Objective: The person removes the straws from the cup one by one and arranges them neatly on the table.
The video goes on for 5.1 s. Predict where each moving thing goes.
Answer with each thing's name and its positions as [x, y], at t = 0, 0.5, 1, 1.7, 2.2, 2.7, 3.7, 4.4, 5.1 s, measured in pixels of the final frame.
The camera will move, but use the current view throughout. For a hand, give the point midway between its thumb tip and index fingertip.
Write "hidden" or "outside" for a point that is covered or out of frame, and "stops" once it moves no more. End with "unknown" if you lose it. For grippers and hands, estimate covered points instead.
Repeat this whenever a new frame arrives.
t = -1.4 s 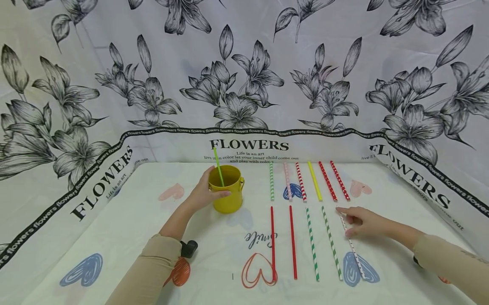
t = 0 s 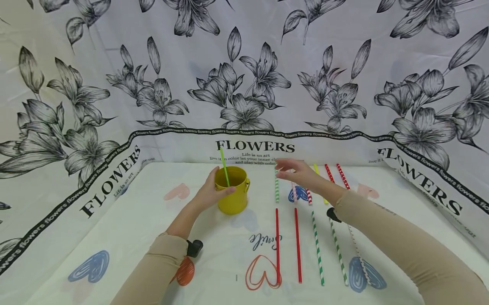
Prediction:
solid lime green straw: [225, 169] [225, 169] [225, 169] [232, 166] [246, 156] [261, 147] [310, 168] [341, 199] [369, 234]
right hand: [270, 168] [233, 165] [219, 160] [223, 156] [239, 140] [261, 127] [304, 146] [332, 173] [353, 207]

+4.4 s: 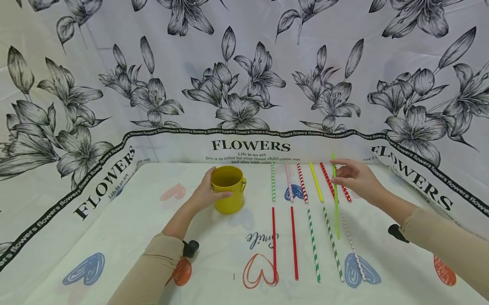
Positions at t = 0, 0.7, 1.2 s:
solid lime green straw: [336, 197] [363, 230] [368, 244]
right hand: [327, 171] [348, 205] [349, 219]

